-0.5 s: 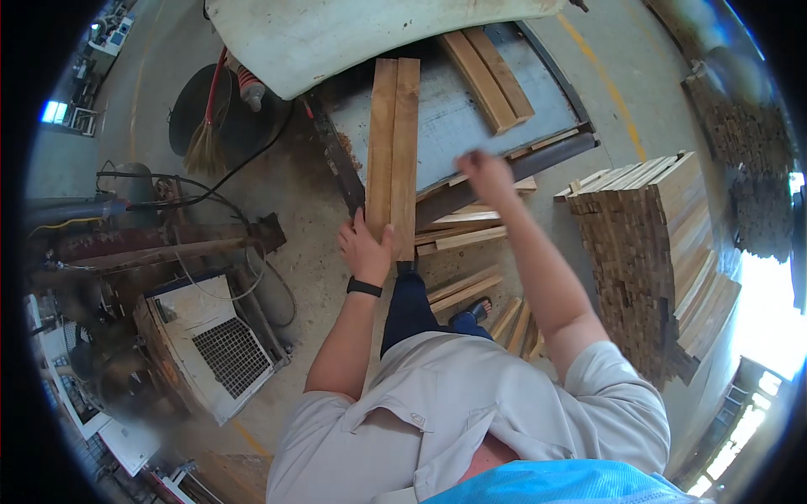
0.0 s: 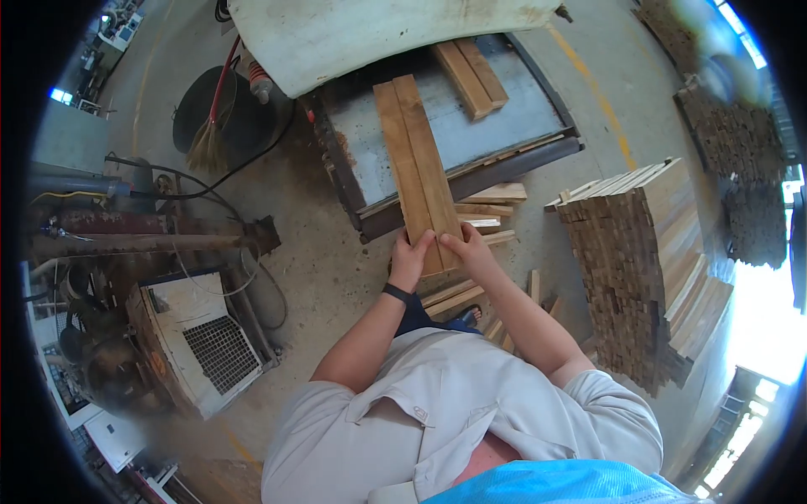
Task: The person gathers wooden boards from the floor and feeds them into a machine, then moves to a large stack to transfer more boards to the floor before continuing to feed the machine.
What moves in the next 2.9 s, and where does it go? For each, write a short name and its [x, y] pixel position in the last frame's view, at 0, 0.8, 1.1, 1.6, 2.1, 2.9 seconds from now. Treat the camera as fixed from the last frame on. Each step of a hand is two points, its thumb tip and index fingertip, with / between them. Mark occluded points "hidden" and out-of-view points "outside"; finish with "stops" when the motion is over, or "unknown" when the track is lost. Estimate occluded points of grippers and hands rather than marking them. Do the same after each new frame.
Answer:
long brown wooden board: [405, 175] [418, 179] [414, 171] [422, 162] [406, 93] [484, 116]
long brown wooden board: [427, 170] [441, 173] [454, 149] [445, 157] [426, 88] [495, 111]
left hand: [431, 232]/[418, 225] [440, 240]/[425, 232] [429, 223]/[412, 213] [441, 210]/[423, 196] [422, 219]/[420, 203] [436, 274]/[439, 270]
right hand: [443, 237]/[447, 225] [456, 247]/[468, 232] [471, 230]/[490, 218] [451, 251]/[464, 210] [424, 141]/[439, 102] [451, 203]/[463, 183]

